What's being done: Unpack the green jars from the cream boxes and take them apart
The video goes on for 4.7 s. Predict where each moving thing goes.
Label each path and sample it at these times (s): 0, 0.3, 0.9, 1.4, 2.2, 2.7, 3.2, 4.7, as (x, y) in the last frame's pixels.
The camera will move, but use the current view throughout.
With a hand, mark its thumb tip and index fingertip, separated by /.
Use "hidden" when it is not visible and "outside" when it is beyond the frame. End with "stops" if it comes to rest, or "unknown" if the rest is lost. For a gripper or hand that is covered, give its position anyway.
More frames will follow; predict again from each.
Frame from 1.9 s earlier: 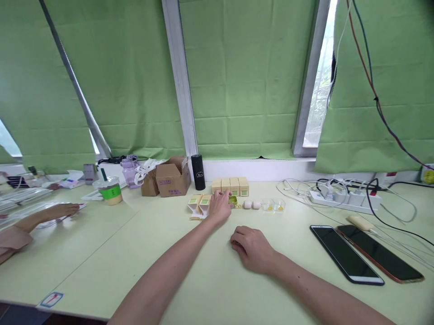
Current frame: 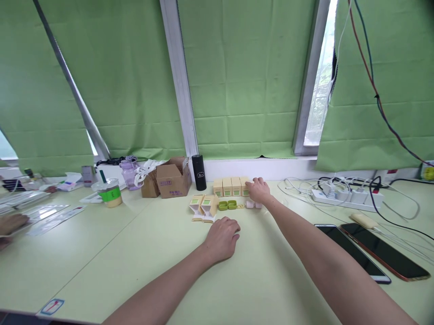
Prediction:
cream box with green label: (246, 189) (246, 189) (248, 204) (246, 222) (247, 222) (247, 223) (246, 222) (246, 217)
left hand: (237, 236)/(241, 236) (237, 236)/(240, 235) (235, 230)/(239, 231) (230, 226)/(236, 217) (235, 225)/(240, 213) (234, 225)/(239, 218) (231, 226)/(235, 212) (247, 227)/(244, 213)
right hand: (251, 191)/(247, 183) (252, 190)/(249, 185) (252, 205)/(252, 195) (255, 237)/(250, 209) (256, 228)/(254, 213) (259, 221)/(257, 213) (260, 219)/(257, 209) (257, 222)/(256, 208)

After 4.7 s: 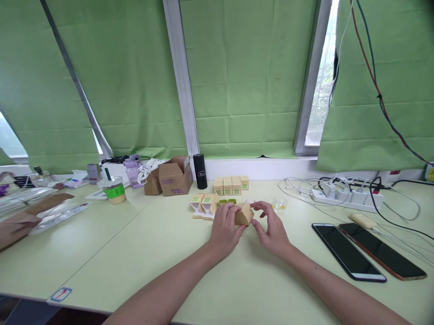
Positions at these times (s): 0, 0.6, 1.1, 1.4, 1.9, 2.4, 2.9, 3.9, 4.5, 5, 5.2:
left hand: (244, 224)/(242, 211) (241, 222)/(248, 219) (243, 224)/(248, 220) (245, 226)/(248, 220) (243, 228)/(243, 212) (242, 227)/(245, 215) (242, 226)/(244, 206) (238, 227)/(241, 207) (244, 229)/(247, 213) (243, 227)/(246, 210) (242, 227)/(246, 209)
right hand: (254, 219)/(253, 205) (254, 227)/(252, 212) (254, 229)/(251, 213) (255, 229)/(252, 213) (254, 217)/(258, 204) (268, 213)/(256, 206) (267, 218)/(249, 211) (256, 226)/(247, 223) (253, 223)/(248, 220) (255, 217)/(254, 220) (255, 213)/(255, 216)

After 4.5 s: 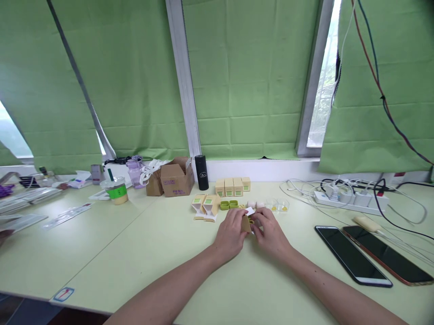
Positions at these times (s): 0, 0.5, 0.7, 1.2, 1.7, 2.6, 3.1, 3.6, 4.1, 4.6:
cream box with green label: (246, 221) (245, 221) (244, 221) (248, 227) (239, 213) (236, 208) (235, 211) (237, 211) (240, 213) (245, 215)
green jar lid with white insert: (250, 221) (251, 220) (252, 219) (255, 239) (265, 224) (263, 220) (261, 225) (261, 226) stops
clear jar base: hidden hidden hidden (256, 246) (259, 225) (261, 232) (261, 234) stops
left hand: (246, 232)/(249, 215) (244, 230)/(248, 212) (243, 229)/(247, 211) (244, 228)/(253, 217) (231, 221)/(239, 203) (235, 215)/(229, 198) (236, 211)/(231, 201) (234, 209)/(233, 204) (235, 210)/(237, 206) (240, 211)/(237, 205)
right hand: (255, 225)/(250, 222) (257, 220)/(256, 222) (257, 215)/(257, 218) (249, 226)/(257, 229) (265, 222)/(266, 224) (262, 213)/(259, 215) (260, 220)/(256, 219) (261, 221)/(256, 222) (259, 216)/(254, 213) (251, 218)/(248, 212)

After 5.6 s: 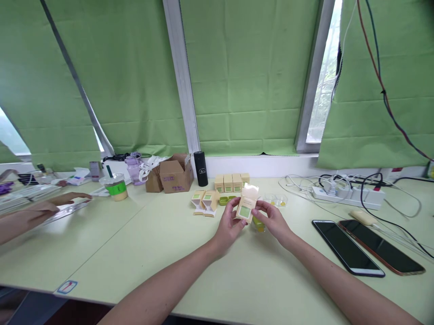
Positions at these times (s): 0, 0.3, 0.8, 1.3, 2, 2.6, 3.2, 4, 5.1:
cream box with green label: (246, 207) (246, 207) (246, 208) (247, 207) (248, 208) (248, 210) (251, 208) (259, 214) (203, 225)
left hand: (249, 220)/(243, 201) (248, 220)/(243, 201) (245, 228)/(243, 200) (245, 217)/(241, 205) (248, 218)/(242, 205) (242, 209)/(238, 205) (241, 215)/(240, 214) (239, 221)/(247, 223) (199, 223)/(190, 229)
right hand: (251, 209)/(250, 205) (250, 211)/(249, 205) (254, 208)/(254, 203) (254, 207)/(255, 201) (254, 207)/(253, 204) (253, 209)/(250, 204) (254, 210)/(254, 206) (260, 208)/(257, 203) (258, 206)/(257, 205)

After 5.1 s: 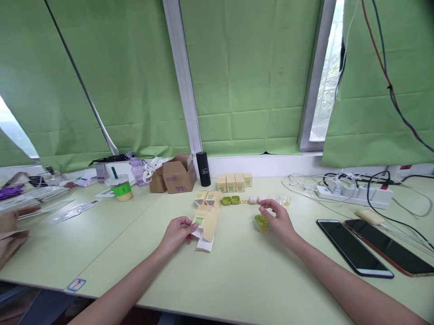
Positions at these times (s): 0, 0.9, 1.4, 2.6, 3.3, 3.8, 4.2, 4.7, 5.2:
green jar lid with white insert: (262, 220) (262, 220) (262, 218) (256, 207) (253, 208) (252, 210) (250, 213) (241, 205) (241, 210)
clear jar base: (262, 227) (262, 227) (261, 225) (257, 211) (256, 213) (255, 213) (256, 214) (254, 211) (262, 205)
left hand: (202, 223)/(193, 229) (210, 214)/(209, 219) (257, 227)/(259, 218) (246, 212)/(247, 204) (245, 208)/(246, 205) (244, 209)/(245, 207) (243, 212)/(246, 214) (235, 202)/(235, 203) (239, 203)/(236, 209)
right hand: (260, 206)/(260, 205) (262, 208)/(260, 207) (262, 230)/(257, 213) (262, 207)/(256, 207) (259, 211)/(260, 202) (254, 217)/(258, 202) (251, 222)/(252, 206) (258, 218)/(256, 204) (272, 207)/(267, 208)

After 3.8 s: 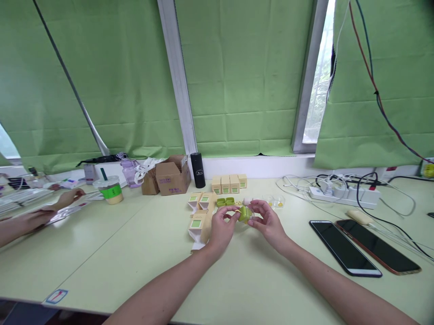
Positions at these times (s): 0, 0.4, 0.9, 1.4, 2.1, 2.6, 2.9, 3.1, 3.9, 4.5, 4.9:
green jar lid with white insert: (245, 213) (243, 217) (234, 208) (235, 214) (236, 214) (237, 215) (236, 212) (237, 214) (247, 211) (250, 211) (251, 213)
clear jar base: (249, 217) (250, 217) (248, 214) (256, 208) (280, 209) stops
left hand: (238, 212)/(239, 210) (237, 215)/(239, 217) (229, 205)/(228, 206) (233, 206)/(229, 212) (235, 207)/(231, 213) (236, 208)/(231, 214) (235, 210)/(232, 214) (236, 214)/(234, 215) (236, 211)/(234, 214) (238, 209)/(234, 214) (240, 211)/(236, 213)
right hand: (247, 220)/(251, 205) (245, 225)/(246, 208) (252, 221)/(250, 206) (266, 210)/(261, 211) (292, 212)/(288, 212) (289, 209)/(285, 202) (270, 206)/(263, 200) (255, 221)/(241, 208) (252, 211)/(248, 207) (253, 207)/(252, 211) (252, 212)/(253, 208)

